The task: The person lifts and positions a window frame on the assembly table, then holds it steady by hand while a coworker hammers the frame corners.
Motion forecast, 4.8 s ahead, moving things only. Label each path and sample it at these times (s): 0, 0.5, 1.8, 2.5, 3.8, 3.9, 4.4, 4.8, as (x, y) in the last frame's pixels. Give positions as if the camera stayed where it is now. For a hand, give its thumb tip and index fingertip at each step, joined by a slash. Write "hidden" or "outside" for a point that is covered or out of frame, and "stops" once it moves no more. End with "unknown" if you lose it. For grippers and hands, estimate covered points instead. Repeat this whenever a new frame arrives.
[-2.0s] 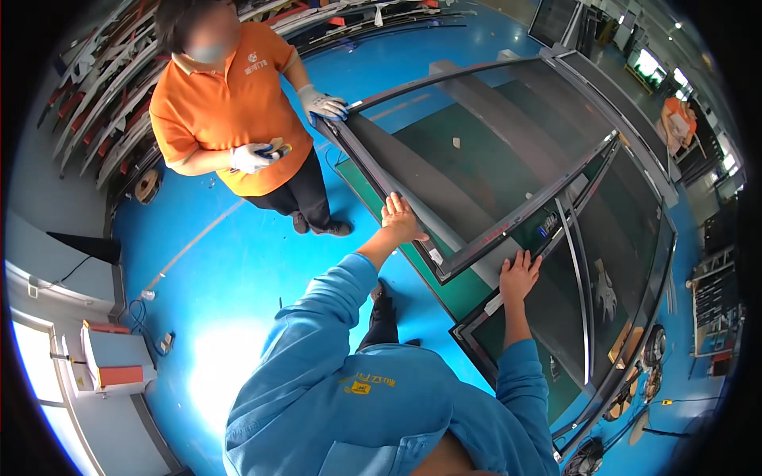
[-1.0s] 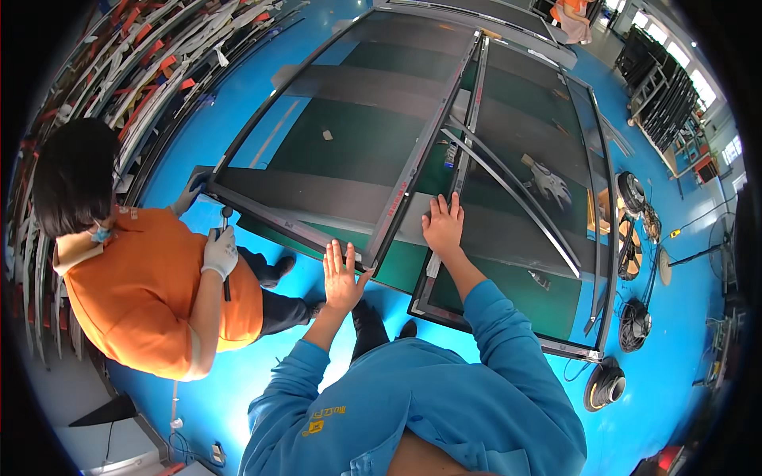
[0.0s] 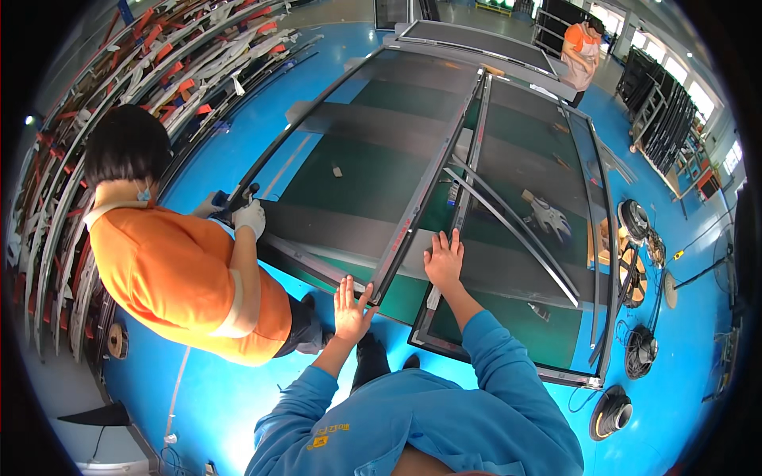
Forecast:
black window frame with mesh screen: (532, 214) (532, 214) (532, 214) (531, 236) (528, 220) (522, 216) stops
left hand: (373, 307)/(371, 285) (373, 308)/(370, 284) (375, 305)/(373, 285) (421, 289)/(416, 267) (420, 294)/(411, 274) (416, 297)/(408, 278) (414, 278)/(408, 261) (414, 260)/(406, 248)
right hand: (427, 251)/(436, 237) (426, 250)/(435, 236) (421, 389)/(421, 380) (442, 395)/(441, 390) (598, 318)/(609, 312) (597, 312)/(607, 307) (590, 315)/(600, 311) (591, 293)/(602, 294)

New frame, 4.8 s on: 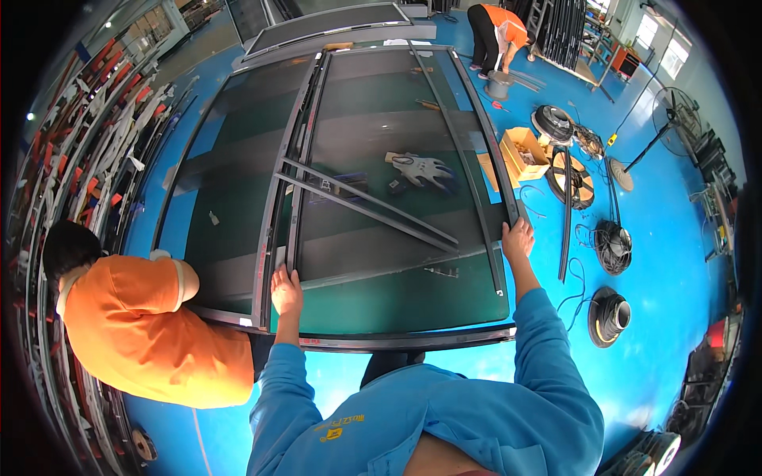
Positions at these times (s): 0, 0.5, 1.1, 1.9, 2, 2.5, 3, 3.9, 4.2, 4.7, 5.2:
black window frame with mesh screen: (393, 178) (390, 186) (381, 181) (376, 191) stops
right hand: (505, 225)/(520, 221) (500, 216)/(517, 219) (503, 215)/(518, 215) (505, 209)/(520, 213) stops

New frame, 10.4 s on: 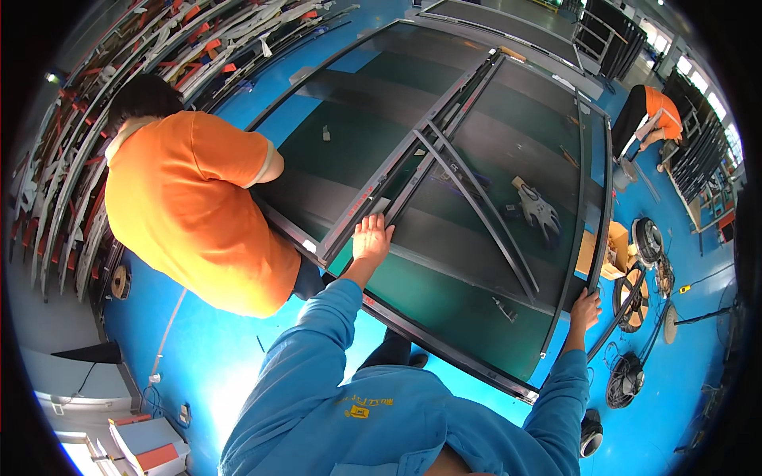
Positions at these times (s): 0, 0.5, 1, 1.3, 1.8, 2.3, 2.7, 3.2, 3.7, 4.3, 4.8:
black window frame with mesh screen: (498, 206) (497, 204) (497, 204) (498, 205) (497, 205) (497, 205) (498, 205) (512, 201) stops

